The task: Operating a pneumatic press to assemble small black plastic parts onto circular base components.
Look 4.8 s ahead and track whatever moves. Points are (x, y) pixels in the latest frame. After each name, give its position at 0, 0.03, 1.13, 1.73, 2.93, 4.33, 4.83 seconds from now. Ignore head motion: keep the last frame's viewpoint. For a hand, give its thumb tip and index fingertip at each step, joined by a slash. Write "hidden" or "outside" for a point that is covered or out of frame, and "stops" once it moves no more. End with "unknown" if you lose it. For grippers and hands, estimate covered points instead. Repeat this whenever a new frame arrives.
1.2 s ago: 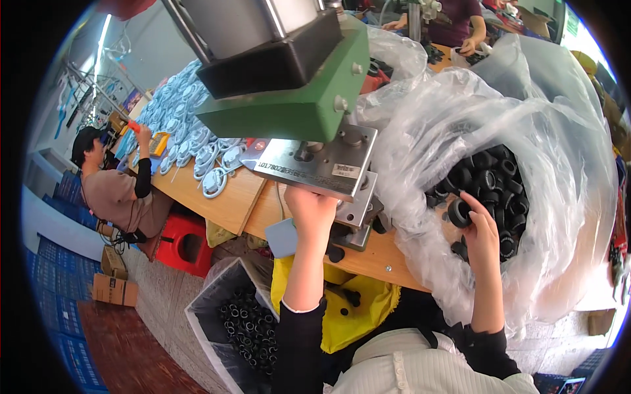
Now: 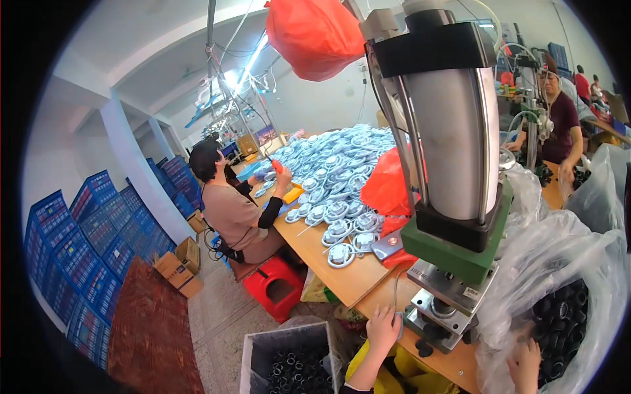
black plastic ring: (443, 306) (443, 306) (357, 347) hidden hidden hidden hidden
black plastic ring: hidden hidden (449, 324) (418, 309) (377, 335) hidden hidden
black plastic ring: hidden hidden hidden hidden (447, 317) (435, 305) hidden
black plastic ring: hidden hidden hidden hidden hidden (521, 319) (493, 316)
left hand: (397, 316)/(391, 307) (397, 316)/(392, 307) (366, 340)/(354, 335) (383, 318)/(381, 309) (390, 334)/(372, 325) (455, 303)/(440, 288) (340, 340)/(312, 334)
right hand: (509, 356)/(518, 339) (514, 361)/(522, 345) (445, 337)/(463, 312) (483, 330)/(494, 316) (441, 326)/(456, 301) (516, 330)/(529, 312) (434, 312)/(442, 298)

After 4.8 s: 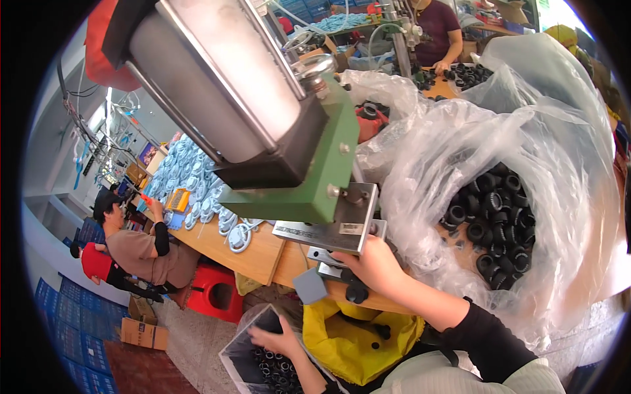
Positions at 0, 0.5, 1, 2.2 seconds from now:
black plastic ring: (407, 237) (369, 244) (333, 250) hidden
black plastic ring: hidden (452, 215) (434, 248) hidden
left hand: (279, 318)/(253, 325) (309, 279)/(302, 270) (349, 236)/(325, 227) (315, 280)/(304, 271)
right hand: (337, 258)/(339, 240) (447, 233)/(452, 218) (431, 266)/(445, 238) (444, 235)/(448, 217)

